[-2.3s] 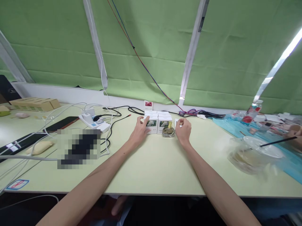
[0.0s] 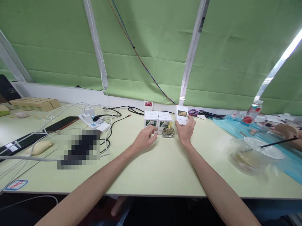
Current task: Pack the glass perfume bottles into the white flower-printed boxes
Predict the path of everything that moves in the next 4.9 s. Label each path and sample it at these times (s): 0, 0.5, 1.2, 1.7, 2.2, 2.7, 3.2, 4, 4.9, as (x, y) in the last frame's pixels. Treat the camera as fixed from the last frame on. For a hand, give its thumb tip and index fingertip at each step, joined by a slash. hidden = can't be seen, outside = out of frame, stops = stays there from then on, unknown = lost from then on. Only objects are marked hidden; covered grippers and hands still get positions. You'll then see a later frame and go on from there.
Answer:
white box with yellow flower print: (182, 116) (165, 113) (159, 126) (159, 132) (153, 136) (150, 145) stops
left hand: (156, 133)/(157, 133) (155, 126)/(155, 124) (156, 126)/(155, 121) (155, 132)/(156, 123) (149, 132)/(155, 127) (150, 138)/(156, 137) (152, 135)/(159, 132) (163, 145)/(162, 136) (158, 146)/(158, 142)
right hand: (178, 122)/(186, 116) (162, 124)/(172, 116) (172, 121)/(170, 121) (174, 120)/(172, 120) (163, 126)/(163, 124) (156, 132)/(155, 129) (156, 129)/(158, 138) (157, 129)/(158, 139) (170, 120)/(172, 123)

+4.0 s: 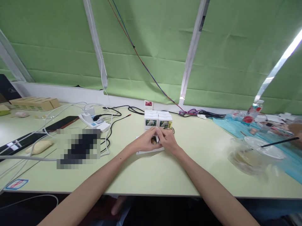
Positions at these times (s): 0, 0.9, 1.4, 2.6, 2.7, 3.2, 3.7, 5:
white box with yellow flower print: (151, 145) (150, 145) (150, 145) (146, 145) stops
glass perfume bottle with gold cap: (172, 131) (168, 131) (167, 132) (166, 135) (166, 135) (165, 136) (164, 135) (161, 136)
left hand: (163, 145)/(162, 136) (158, 146)/(158, 141) (159, 148)/(158, 141) (155, 151)/(156, 140) (155, 152)/(155, 140) (153, 151)/(155, 138) (154, 149)/(153, 137) (156, 144)/(153, 133)
right hand: (157, 129)/(158, 138) (170, 120)/(172, 123) (169, 122)/(172, 127) (164, 131)/(164, 130) (164, 131)/(164, 130) (164, 131)/(164, 130) (164, 130)/(164, 128) (161, 129)/(163, 129)

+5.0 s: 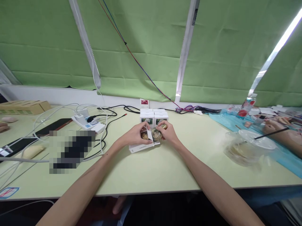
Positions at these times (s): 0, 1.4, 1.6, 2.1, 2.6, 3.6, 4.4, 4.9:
white box with yellow flower print: (142, 143) (145, 142) (145, 142) (146, 141) stops
left hand: (152, 142)/(149, 132) (155, 150)/(154, 131) (154, 147)/(154, 131) (157, 144)/(153, 130) stops
right hand: (157, 127)/(159, 127) (157, 126)/(159, 128) (157, 126)/(160, 128) (158, 126)/(160, 128) (157, 128)/(158, 130) (155, 127)/(156, 133) stops

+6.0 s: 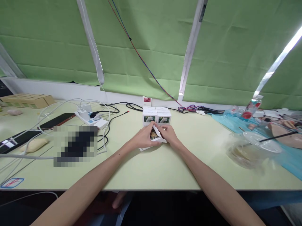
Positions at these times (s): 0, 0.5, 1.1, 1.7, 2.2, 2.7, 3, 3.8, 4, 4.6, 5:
left hand: (161, 143)/(158, 129) (161, 142)/(157, 129) (161, 142)/(157, 129) (161, 142)/(157, 128) (161, 142)/(157, 128) (160, 142)/(157, 128) (161, 142)/(157, 128) (160, 142)/(157, 128) (161, 142)/(157, 128) (161, 139)/(154, 124) (162, 138)/(152, 124)
right hand: (156, 126)/(158, 133) (158, 125)/(158, 131) (159, 125)/(159, 130) (158, 126)/(159, 131) (156, 125)/(160, 131) (155, 126)/(160, 132) (155, 126)/(159, 132) (154, 129)/(158, 134) (156, 127)/(158, 131) (162, 123)/(163, 124) (161, 125)/(162, 122)

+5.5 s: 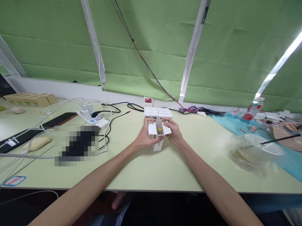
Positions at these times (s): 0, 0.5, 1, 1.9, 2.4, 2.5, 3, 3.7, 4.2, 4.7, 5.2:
left hand: (163, 137)/(153, 124) (163, 135)/(155, 122) (158, 128)/(156, 123) (161, 133)/(157, 120) (161, 132)/(157, 120) (161, 132)/(157, 121) (161, 135)/(157, 121) (163, 135)/(157, 120) (161, 131)/(157, 120) stops
right hand: (163, 123)/(163, 121) (163, 121)/(161, 122) (164, 119)/(160, 121) (158, 122)/(160, 122) (158, 123)/(160, 122) (158, 124)/(160, 122) (158, 124)/(160, 122) (158, 125)/(160, 123) (157, 124)/(160, 123) (158, 122)/(159, 124) (160, 122)/(160, 123)

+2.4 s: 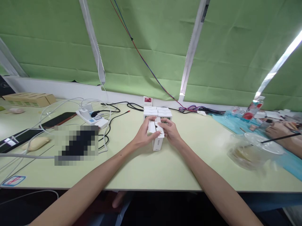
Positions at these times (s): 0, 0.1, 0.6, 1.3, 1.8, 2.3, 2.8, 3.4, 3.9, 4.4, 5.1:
left hand: (160, 132)/(156, 120) (160, 132)/(156, 120) (160, 134)/(156, 120) (162, 134)/(157, 120) (161, 131)/(156, 120) (160, 130)/(156, 121) (159, 130)/(155, 123) (158, 129)/(153, 117) (159, 128)/(151, 116) (157, 124)/(152, 113) (154, 122)/(157, 116)

